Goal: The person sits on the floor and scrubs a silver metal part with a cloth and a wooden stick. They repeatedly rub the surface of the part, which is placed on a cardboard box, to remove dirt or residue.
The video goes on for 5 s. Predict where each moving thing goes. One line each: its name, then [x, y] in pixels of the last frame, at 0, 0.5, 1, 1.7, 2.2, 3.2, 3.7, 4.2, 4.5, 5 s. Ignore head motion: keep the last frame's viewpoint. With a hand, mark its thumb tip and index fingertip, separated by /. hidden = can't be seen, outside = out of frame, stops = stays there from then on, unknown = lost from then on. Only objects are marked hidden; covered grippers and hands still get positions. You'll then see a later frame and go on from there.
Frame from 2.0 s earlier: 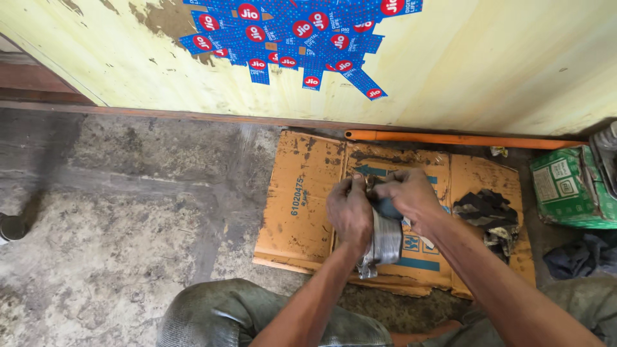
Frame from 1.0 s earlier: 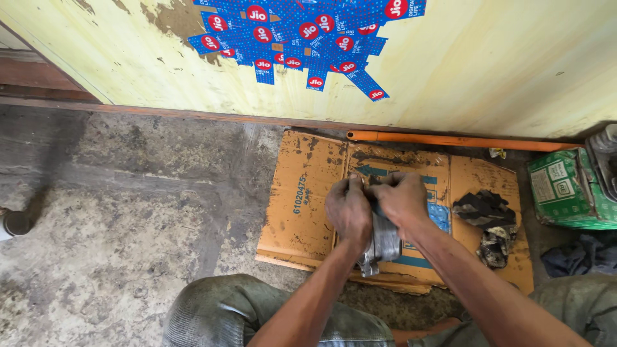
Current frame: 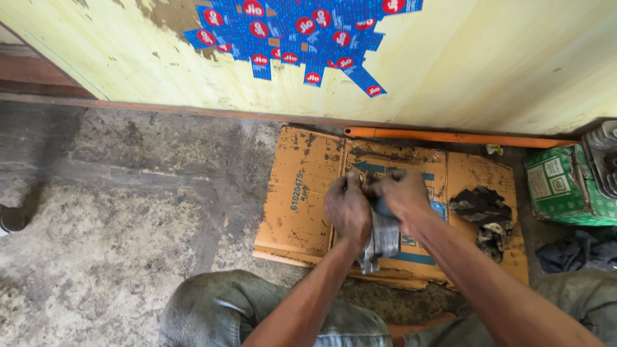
silver metal engine cover: [381, 231] [378, 231] [373, 225] [373, 221] [371, 231] [372, 219] [377, 221] [373, 221] stops
dark gray sandpaper piece: [381, 204] [379, 205] [427, 161] [424, 208] [424, 208] [424, 208] [424, 208] [424, 208] [424, 208] hidden
dirty black and white rag: [485, 217] [485, 217] [485, 217] [461, 199] [377, 185] [478, 183] [474, 192] stops
flat metal scraper blade: [424, 224] [424, 224] [424, 224] [424, 224] [424, 224] [424, 224] [424, 224] [443, 167] [462, 161] [403, 162]
left hand: [350, 173]/[354, 181] [345, 171]/[341, 177] [357, 172]/[363, 185] [361, 164]/[361, 175] [357, 165]/[353, 172] [357, 162]/[364, 187] [367, 159]/[365, 189] [363, 162]/[366, 192] stops
right hand: [372, 186]/[373, 187] [370, 189]/[373, 185] [415, 171]/[424, 174] [454, 193]/[457, 170] [373, 201]/[375, 194] [462, 166]/[467, 172] [428, 238]/[427, 209] [427, 194]/[421, 192] [419, 178]/[413, 182] [378, 182]/[375, 179]

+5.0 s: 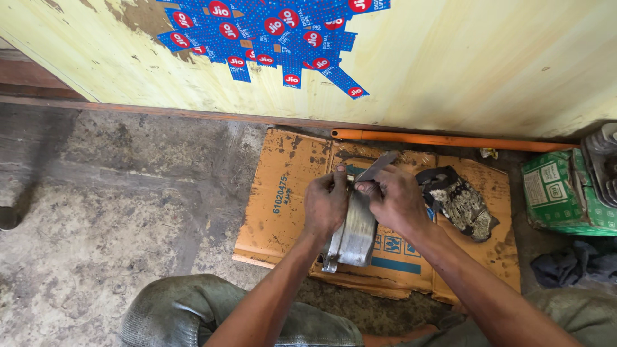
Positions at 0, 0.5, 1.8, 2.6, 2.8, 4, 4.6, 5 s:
flat metal scraper blade: [377, 168] [358, 166] [374, 166] [392, 170] [383, 159] [374, 165] [382, 165] [385, 168]
right hand: [362, 186]/[359, 183] [356, 189]/[353, 182] [359, 197]/[358, 194] [366, 192]/[368, 189] [363, 192]/[364, 189] [365, 195]/[365, 197] [365, 200]/[367, 200] [364, 202]/[364, 200]

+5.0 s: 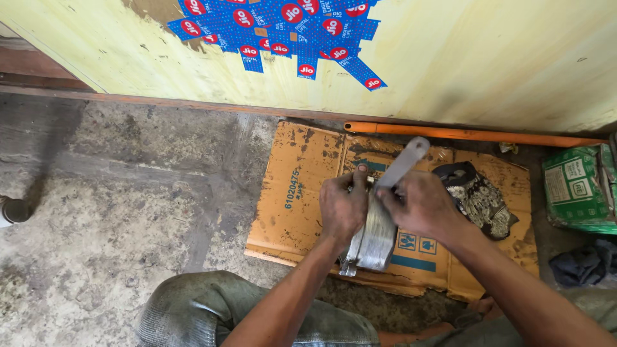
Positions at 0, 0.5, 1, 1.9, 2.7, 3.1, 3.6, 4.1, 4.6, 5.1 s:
silver metal engine cover: [372, 232] [369, 230] [372, 235] [372, 231] [371, 238] [381, 241] [311, 196] [318, 193] [336, 194] [335, 193]
flat metal scraper blade: [402, 165] [417, 167] [413, 166] [406, 165] [429, 206] [431, 207] [400, 215] [377, 225] [373, 221] [371, 221]
left hand: [361, 165]/[367, 189] [359, 165]/[364, 194] [359, 163]/[367, 188] [360, 163]/[368, 187] [399, 220]/[383, 199] [392, 214]/[362, 227] [346, 163]/[324, 153] [334, 162]/[312, 168] [350, 156]/[324, 148] [346, 151]/[326, 145]
right hand: [379, 200]/[379, 198] [383, 185]/[383, 184] [375, 197]/[375, 193] [380, 192]/[375, 189] [432, 184]/[424, 161] [427, 216]/[422, 193] [398, 225]/[385, 208] [374, 237]/[366, 223] [376, 227]/[366, 214] [373, 228]/[363, 216]

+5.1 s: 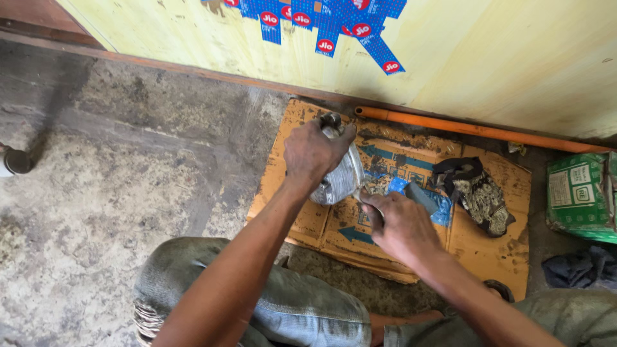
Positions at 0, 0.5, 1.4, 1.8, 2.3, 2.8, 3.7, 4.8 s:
flat metal scraper blade: [369, 203] [372, 203] [372, 204] [369, 199] [369, 198] [386, 180] [370, 199] [370, 206]
left hand: [352, 129]/[333, 123] [353, 130]/[331, 130] [349, 132]/[332, 126] [349, 129]/[322, 136] [347, 130]/[322, 141] [348, 130]/[317, 140] [355, 141]/[314, 125] [356, 142]/[315, 129]
right hand: [371, 210]/[362, 198] [374, 213]/[365, 202] [368, 209]/[363, 197] [365, 203]/[362, 193] [360, 197]/[359, 187] [377, 186]/[378, 166] [366, 203]/[358, 198] [365, 211]/[362, 197]

